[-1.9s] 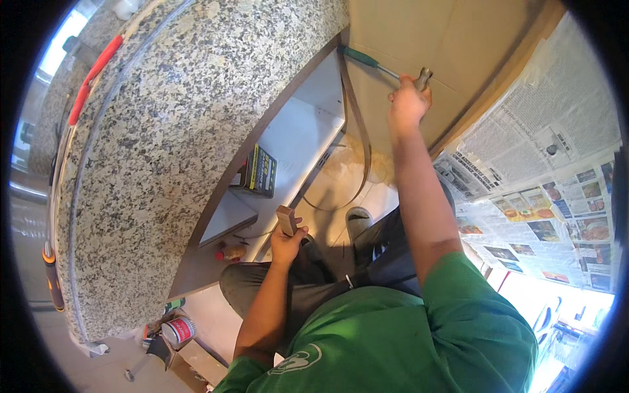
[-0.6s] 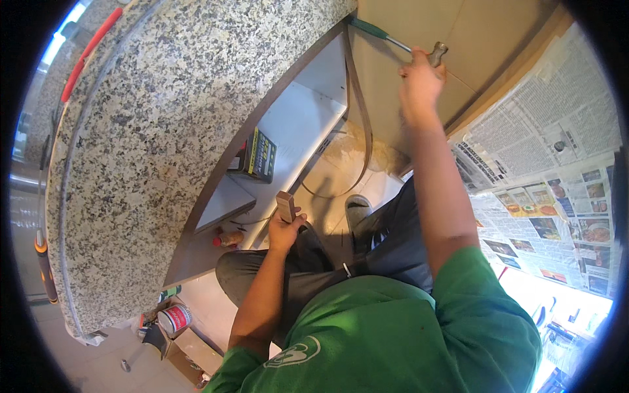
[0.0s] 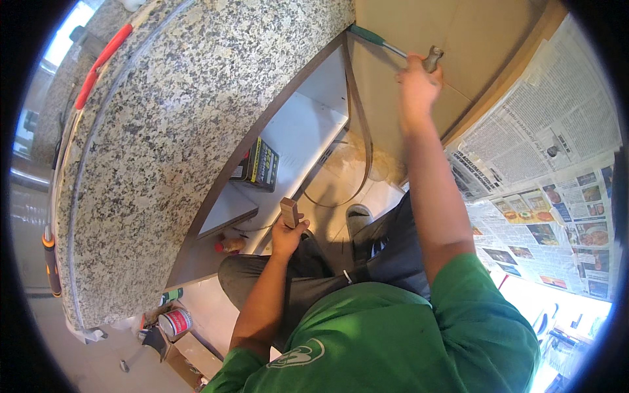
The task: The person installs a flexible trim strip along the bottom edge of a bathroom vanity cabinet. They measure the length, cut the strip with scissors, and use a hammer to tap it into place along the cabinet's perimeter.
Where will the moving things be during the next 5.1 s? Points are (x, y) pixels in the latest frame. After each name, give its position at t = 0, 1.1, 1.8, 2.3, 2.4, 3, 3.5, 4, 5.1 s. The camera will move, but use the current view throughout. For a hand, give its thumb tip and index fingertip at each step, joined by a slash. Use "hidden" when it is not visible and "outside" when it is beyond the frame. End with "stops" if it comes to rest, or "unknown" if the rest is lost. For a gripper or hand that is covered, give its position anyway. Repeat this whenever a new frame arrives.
hammer with green handle: (392, 48) (393, 43) (407, 64) hidden hidden hidden (30, 167) (37, 185) (48, 181)
wooden block: (289, 213) (292, 211) (295, 209) (307, 230) (287, 251) hidden hidden hidden (43, 281)
left hand: (306, 223)/(296, 208) (308, 221)/(301, 214) (308, 219)/(298, 212) (317, 249)/(308, 215) (304, 269)/(285, 225) unknown
right hand: (418, 57)/(422, 60) (413, 50)/(419, 53) (427, 68)/(433, 70) outside outside unknown

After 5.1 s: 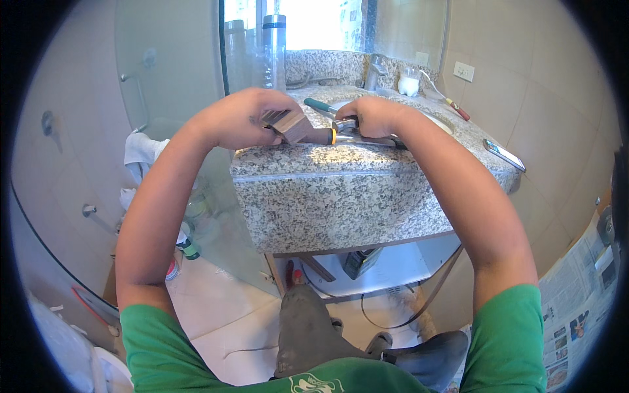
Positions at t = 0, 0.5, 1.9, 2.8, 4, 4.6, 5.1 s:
wooden block: (283, 123) (248, 146) hidden hidden hidden hidden hidden
long brown flexible trim strip: (427, 305) (427, 305) (427, 305) (427, 311) (414, 333) (422, 315) (400, 318)
left hand: (273, 140)/(299, 116) (245, 155)/(268, 130) (176, 238)/(171, 211) (370, 312)/(369, 310) (378, 328)/(381, 325) (375, 316)/(364, 297) (318, 313)/(303, 295)
right hand: (365, 129)/(339, 123) (368, 125)/(338, 124) (479, 303)/(479, 297) (424, 307)/(421, 309) (385, 330)/(383, 326) (448, 328)/(450, 328) (434, 335)/(432, 326)

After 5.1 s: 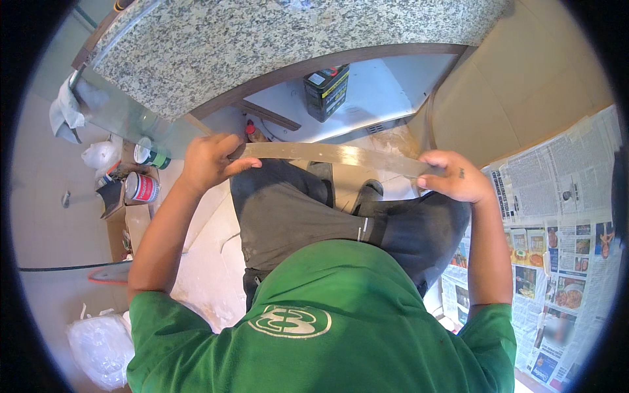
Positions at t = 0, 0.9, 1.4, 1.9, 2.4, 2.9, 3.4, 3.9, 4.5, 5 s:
long brown flexible trim strip: (364, 157) (338, 178) (337, 178) (339, 164) (351, 139) (373, 178) (402, 210) (444, 230) (454, 221) (440, 184)
left hand: (255, 169)/(232, 152) (247, 187)/(235, 190) (293, 195)/(279, 155) (220, 194)/(212, 189) (307, 254)/(315, 241) (182, 211)/(184, 217) (341, 227)/(346, 204) (364, 254)/(372, 257) (381, 261)/(389, 259) (425, 93)/(418, 93)
right hand: (418, 184)/(416, 171) (394, 183)/(391, 173) (374, 190)/(373, 174) (418, 169)/(421, 156) (395, 165)/(401, 148) (405, 199)/(408, 183) (431, 221)/(431, 204) (442, 223)/(450, 208) (442, 198)/(439, 196) (443, 226)/(437, 220)

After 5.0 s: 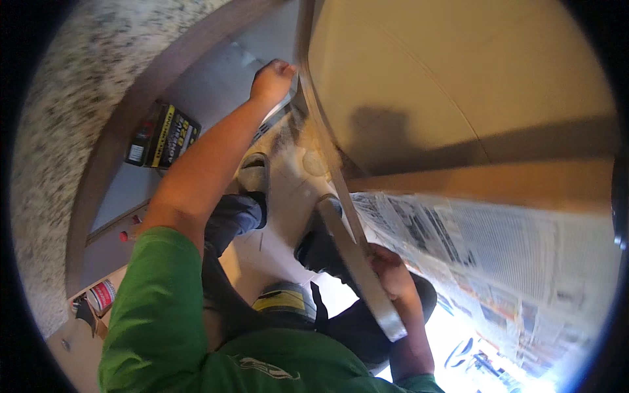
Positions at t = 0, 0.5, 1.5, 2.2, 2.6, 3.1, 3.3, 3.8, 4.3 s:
long brown flexible trim strip: (349, 211) (341, 190) (334, 172) (334, 171) (331, 172) (330, 163) (329, 162) (329, 165) (327, 183)
left hand: (294, 69)/(287, 71) (309, 62)/(299, 69) (316, 38)/(305, 45) (314, 34)/(301, 40) (310, 34)/(298, 41) (312, 16)/(295, 24) (316, 13)/(298, 22) (314, 7)/(294, 23) (310, 71)/(302, 78)
right hand: (370, 259)/(363, 248) (365, 258)/(357, 250) (362, 257)/(354, 249) (363, 257)/(355, 248) (360, 259)/(352, 249) (359, 258)/(352, 249) stops

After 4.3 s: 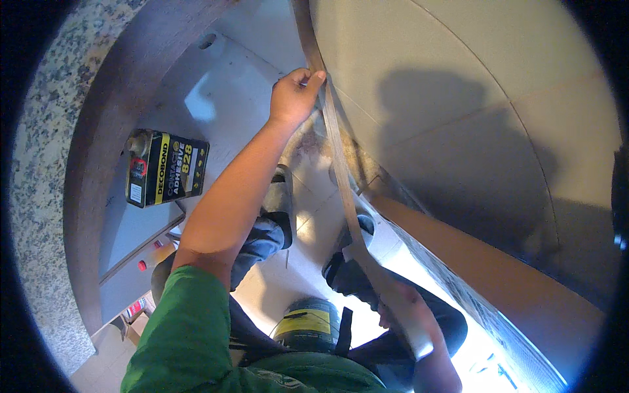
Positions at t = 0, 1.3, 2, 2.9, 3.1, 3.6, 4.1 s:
long brown flexible trim strip: (352, 216) (364, 222) (367, 229) (345, 220) (349, 220) (347, 224) (364, 224)
left hand: (322, 74)/(313, 83) (311, 51)/(299, 60) (331, 120)/(330, 126) (337, 153)/(338, 155) (335, 154)/(331, 158) (332, 141)/(331, 145) (326, 116)/(325, 122)
right hand: (383, 297)/(377, 284) (374, 291)/(370, 260) (377, 278)/(371, 268) (346, 249)/(351, 231) (351, 239)/(350, 227) (362, 311)/(356, 286) (380, 352)/(390, 331)

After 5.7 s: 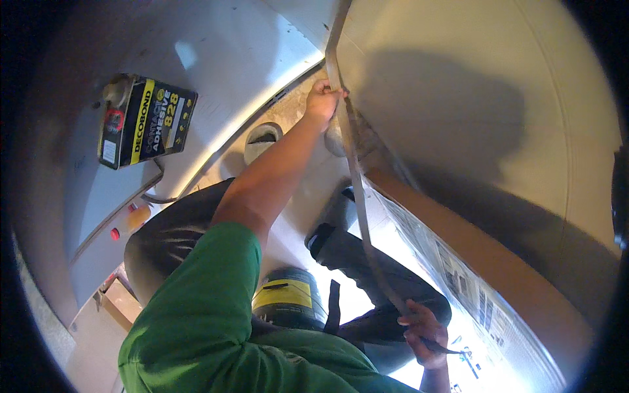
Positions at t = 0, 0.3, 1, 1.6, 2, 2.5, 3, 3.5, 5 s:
long brown flexible trim strip: (361, 211) (355, 270) (336, 302) (331, 298) (352, 239) (354, 244) (314, 216) (288, 217) (331, 232)
left hand: (342, 88)/(339, 88) (350, 140)/(351, 141) (356, 196)/(359, 194) (349, 200)/(352, 200) (343, 179)/(348, 179) (347, 233)/(346, 233) (308, 212)/(316, 206) (286, 207)/(310, 207) (331, 225)/(330, 229)
right hand: (404, 336)/(407, 333) outside outside (372, 323)/(366, 308) (350, 248)/(349, 251) (358, 245)/(359, 238) (304, 262)/(322, 230) (269, 256)/(292, 222) (337, 230)/(336, 232)

